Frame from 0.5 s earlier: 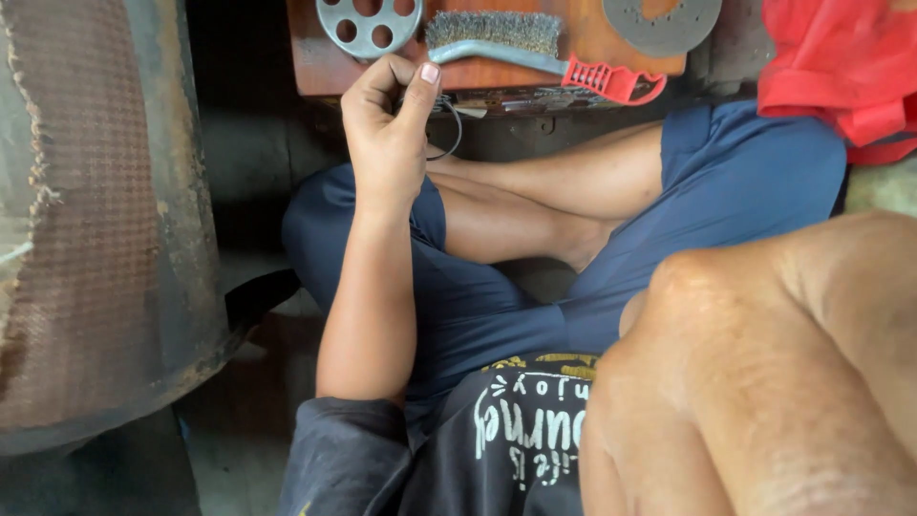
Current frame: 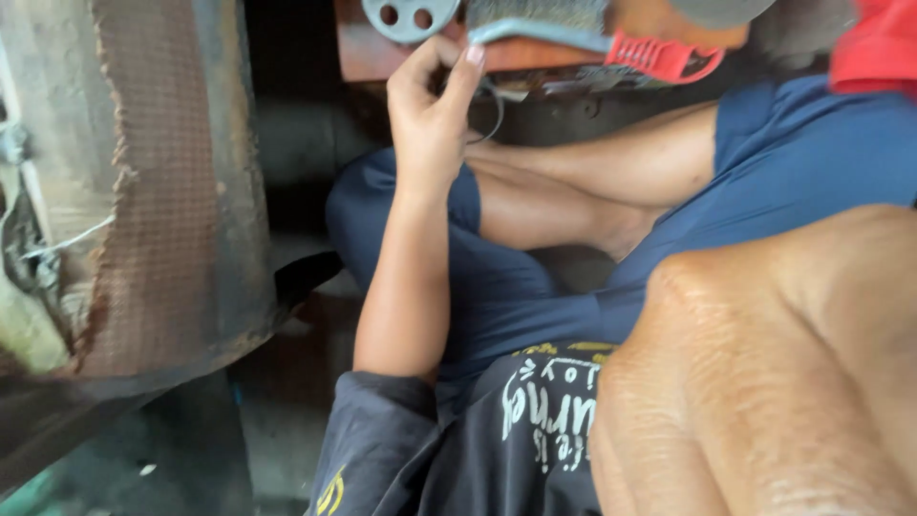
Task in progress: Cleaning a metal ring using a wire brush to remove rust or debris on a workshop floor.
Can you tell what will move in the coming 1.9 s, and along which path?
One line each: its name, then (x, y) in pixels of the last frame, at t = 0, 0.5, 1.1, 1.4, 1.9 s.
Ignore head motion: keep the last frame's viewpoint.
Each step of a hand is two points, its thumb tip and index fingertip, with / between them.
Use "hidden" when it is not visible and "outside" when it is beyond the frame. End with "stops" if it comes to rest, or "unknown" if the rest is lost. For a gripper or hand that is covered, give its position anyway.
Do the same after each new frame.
thin metal ring: (480, 112) (486, 129) (538, 174) (575, 126) (591, 124)
left hand: (472, 59)/(466, 93) (485, 71)/(480, 104) (506, 114)/(538, 100) (522, 116)/(551, 72) (561, 163)/(583, 76)
right hand: (753, 294)/(718, 301) (840, 349)/(873, 361) (552, 183)/(554, 160) (599, 165)/(595, 169) (620, 131)/(622, 133)

